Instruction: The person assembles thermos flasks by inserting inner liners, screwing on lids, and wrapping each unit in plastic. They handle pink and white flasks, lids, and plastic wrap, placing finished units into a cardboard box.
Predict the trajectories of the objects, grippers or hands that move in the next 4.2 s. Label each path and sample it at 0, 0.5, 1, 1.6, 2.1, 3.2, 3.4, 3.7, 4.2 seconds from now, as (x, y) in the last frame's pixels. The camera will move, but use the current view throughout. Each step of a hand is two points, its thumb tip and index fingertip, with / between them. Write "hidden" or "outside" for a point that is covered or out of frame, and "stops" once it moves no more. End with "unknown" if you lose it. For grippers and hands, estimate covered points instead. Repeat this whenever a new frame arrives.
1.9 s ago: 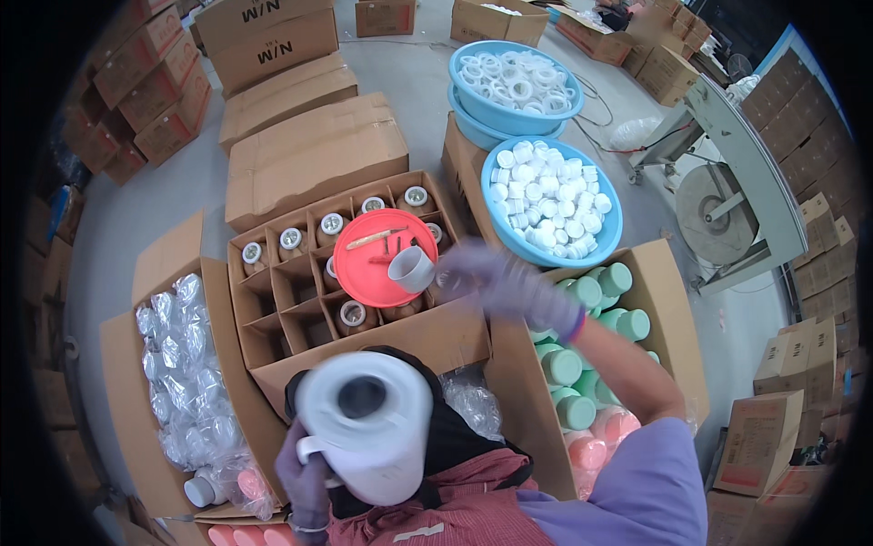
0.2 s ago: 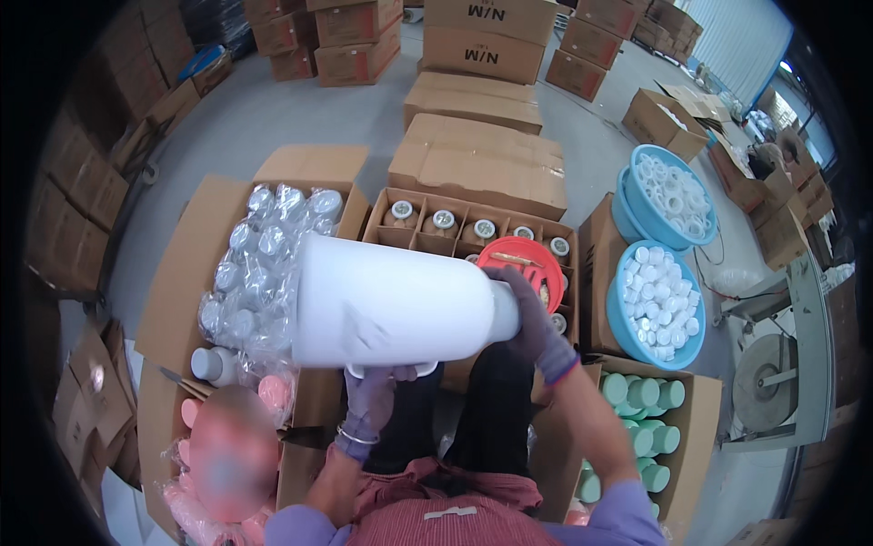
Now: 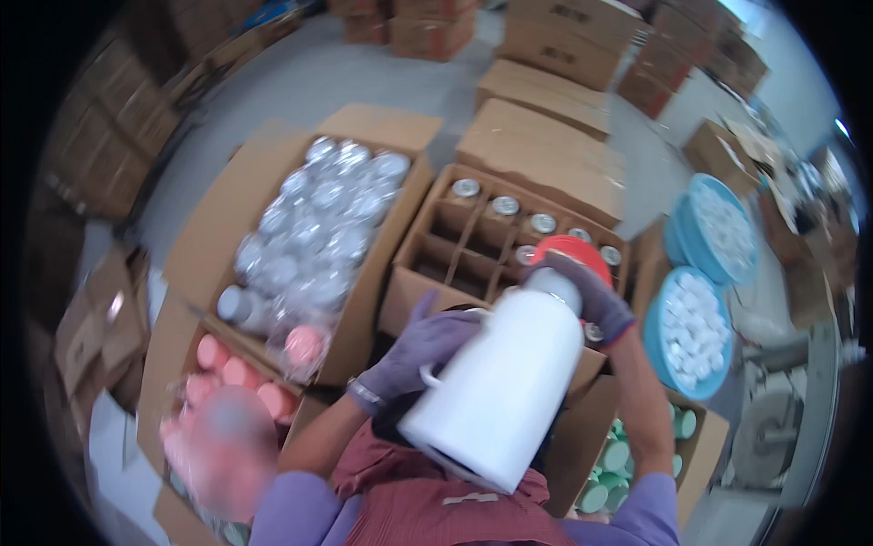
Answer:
white thermos flask: (498, 385) (485, 425) (485, 425) (485, 425) (485, 425) (384, 424) (279, 421) (260, 437) (257, 425)
grey cup lid: (552, 291) (517, 362) (517, 362) (517, 362) (517, 362) (293, 395) (202, 433) (217, 437) (226, 414)
clear plastic bag: hidden (314, 293) (416, 179) (537, 233) (469, 387) (350, 404) (261, 422) (243, 435) (243, 420)
left hand: (456, 358)/(477, 339) (319, 277)/(305, 282) (381, 91)/(362, 77) (491, 262)/(498, 258) (418, 404)/(420, 392) (339, 447)/(350, 430) (265, 467)/(269, 451) (256, 468)/(256, 464) (282, 406)/(261, 377)
right hand: (554, 262)/(534, 277) (511, 276)/(499, 278) (441, 178)/(437, 185) (554, 291)/(560, 274) (524, 475)/(520, 463) (465, 480)/(461, 466) (352, 466)/(345, 453) (364, 450)/(354, 439) (360, 450)/(352, 438)

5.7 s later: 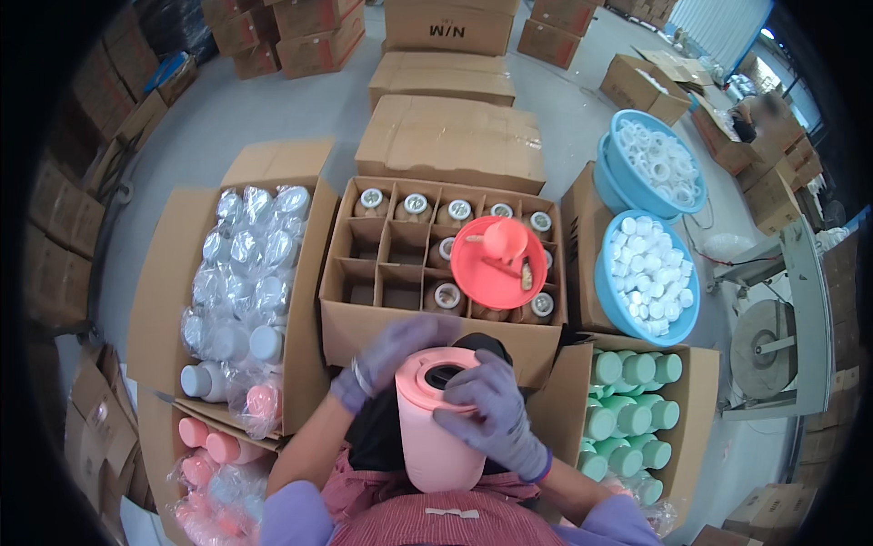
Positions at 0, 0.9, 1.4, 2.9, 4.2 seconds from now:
pink thermos flask: (442, 434) (435, 442) (435, 424) (437, 434) (459, 453)
pink flask base with black plug: (439, 378) (433, 386) (357, 267) (343, 343) (496, 439)
glass inner liner: (413, 209) (413, 209) (413, 209) (432, 393) hidden
left hand: (429, 328)/(452, 325) (374, 392)/(393, 328) (342, 267)/(345, 264) (315, 348)/(347, 328) (462, 400)/(463, 385)
right hand: (439, 416)/(451, 397) (476, 418)/(457, 363) (392, 289)/(390, 270) (435, 395)/(426, 373) (506, 488)/(496, 452)

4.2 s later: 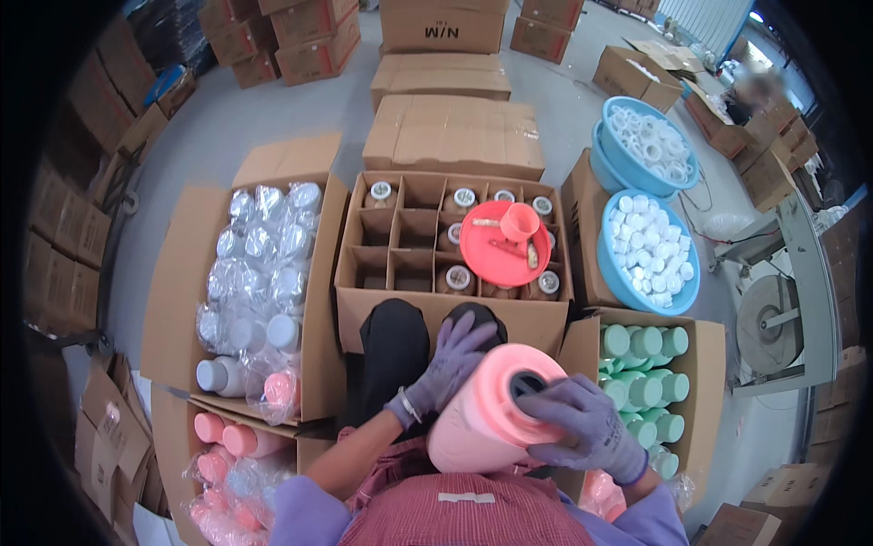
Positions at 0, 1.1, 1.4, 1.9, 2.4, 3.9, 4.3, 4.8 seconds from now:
pink thermos flask: (484, 420) (502, 376) (506, 372) (469, 429) (461, 449) (375, 266) (371, 263) (391, 260)
pink cup lid: (518, 222) (518, 222) (518, 222) (518, 222) (518, 222) (518, 222) (532, 229) (499, 260)
pink flask base with black plug: (524, 392) (580, 358) (576, 360) (501, 404) (488, 426) hidden hidden hidden
white stopper: hidden hidden hidden hidden hidden (489, 271) (461, 245) hidden
left hand: (486, 368)/(487, 355) (466, 363)/(482, 342) (459, 359)/(472, 343) (448, 395)/(466, 373) (464, 399)/(474, 386) (360, 316)/(373, 314) (353, 309)/(363, 296) (384, 317)/(395, 308)
right hand: (534, 443)/(525, 403) (578, 319)/(554, 314) (580, 308)/(557, 305) (517, 412)/(501, 405) (491, 423)/(484, 413) (480, 264)/(479, 260) (516, 249)/(527, 240) (503, 242)/(494, 218)

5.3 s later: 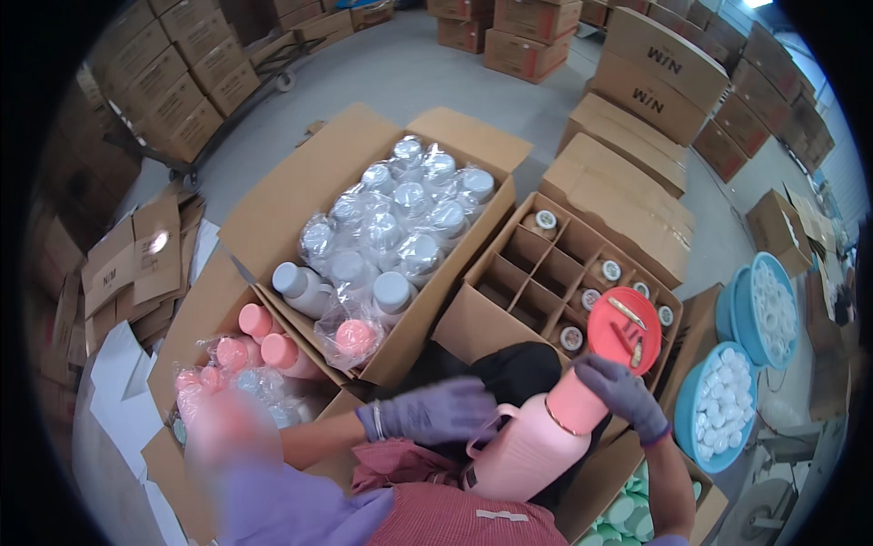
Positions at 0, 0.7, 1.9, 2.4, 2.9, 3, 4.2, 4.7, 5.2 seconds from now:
pink thermos flask: (529, 453) (526, 454) (518, 434) (315, 287) (337, 308) stops
pink cup lid: (578, 400) (577, 398) (526, 348) (259, 254) (323, 304) stops
clear plastic bag: (349, 270) (530, 190) (510, 414) (300, 280) (329, 306) stops
white thermos flask: (311, 293) (311, 293) (311, 293) (310, 286) (309, 280) (305, 285) (297, 281) (574, 354) (530, 457)
grey cup lid: (289, 280) (289, 280) (289, 280) hidden hidden hidden (630, 344) (627, 346) (624, 349)
grey flask base with black plug: hidden hidden hidden hidden hidden hidden hidden (627, 278) (596, 412)
left hand: (469, 417)/(495, 409) (523, 141)/(543, 124) (461, 416)/(468, 397) (287, 309)/(286, 299) (309, 265)/(308, 264) (299, 263)/(294, 262) (289, 272)/(277, 262) (468, 417)/(490, 414) (546, 385)/(567, 373)
right hand: (589, 367)/(579, 363) (551, 260)/(571, 225) (538, 500)/(546, 498) (450, 373)/(445, 355) (496, 361)/(498, 343) (489, 361)/(490, 343) (633, 345)/(648, 331) (655, 312)/(618, 291) (601, 442)/(620, 395)

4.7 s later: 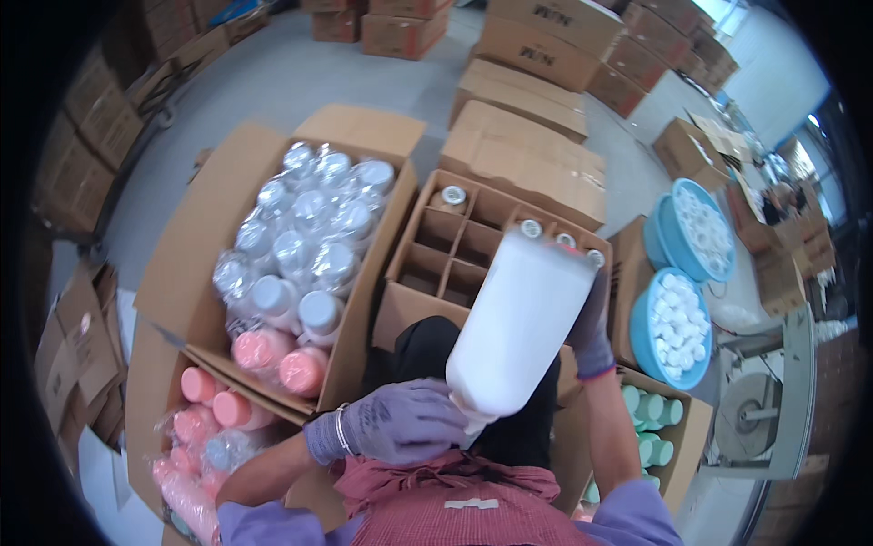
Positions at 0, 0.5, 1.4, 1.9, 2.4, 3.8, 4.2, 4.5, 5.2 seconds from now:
white thermos flask: (516, 328) (508, 434) (483, 433) (483, 433) (483, 433) (483, 433) (477, 437) (486, 441) (509, 422)
grey flask base with black plug: (552, 246) (557, 379) (539, 353) (419, 244) (410, 244) (530, 362) (532, 379) (564, 407) (601, 440)
glass inner liner: (450, 199) (450, 199) (450, 199) (450, 199) (448, 207) (535, 390) hidden hidden hidden
left hand: (436, 428)/(456, 419) (500, 371)/(516, 352) (526, 373)/(534, 324) (404, 250)/(406, 243) (401, 255)/(397, 240) (513, 370)/(515, 342) (517, 400)/(532, 376) (534, 358)/(544, 344) (523, 446)/(549, 429)
right hand: (588, 269)/(543, 257) (571, 405)/(574, 356) (588, 330)/(547, 323) (465, 232)/(468, 227) (450, 218)/(449, 196) (578, 341)/(561, 342) (556, 355)/(527, 352) (570, 453)/(570, 422) (612, 401)/(582, 394)

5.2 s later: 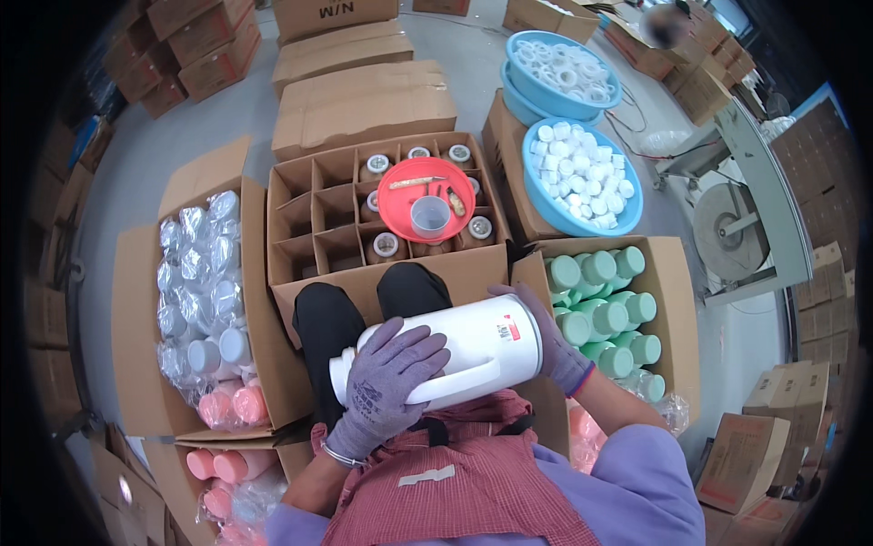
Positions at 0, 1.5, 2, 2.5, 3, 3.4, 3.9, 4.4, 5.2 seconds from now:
white thermos flask: (450, 355) (393, 393) (417, 386) (418, 413) (390, 404) (331, 357) (333, 329) (319, 306) (315, 301)
grey cup lid: (430, 216) (430, 216) (430, 216) (430, 216) (430, 216) (430, 216) (430, 216) (434, 221) (385, 256)
grey flask base with black plug: (532, 334) (355, 338) (374, 319) (374, 333) (374, 344) (239, 306) (239, 318) (226, 312) (221, 341)
white stopper: hidden hidden hidden hidden (605, 223) (547, 207) (441, 284) (413, 241) hidden
left hand: (422, 383)/(438, 354) (344, 321)/(336, 335) (374, 306)/(384, 292) (394, 343)/(405, 308) (367, 399)/(347, 371) (273, 370)/(286, 375) (296, 362)/(331, 352) (316, 342)/(325, 331) (305, 359)/(318, 361)
right hand: (516, 288)/(486, 296) (379, 316)/(369, 308) (373, 320)/(347, 271) (372, 361)/(330, 314) (591, 225)/(599, 220) (551, 220)/(549, 199) (419, 298)/(429, 243) (437, 219)/(451, 198) (405, 267)/(374, 208)

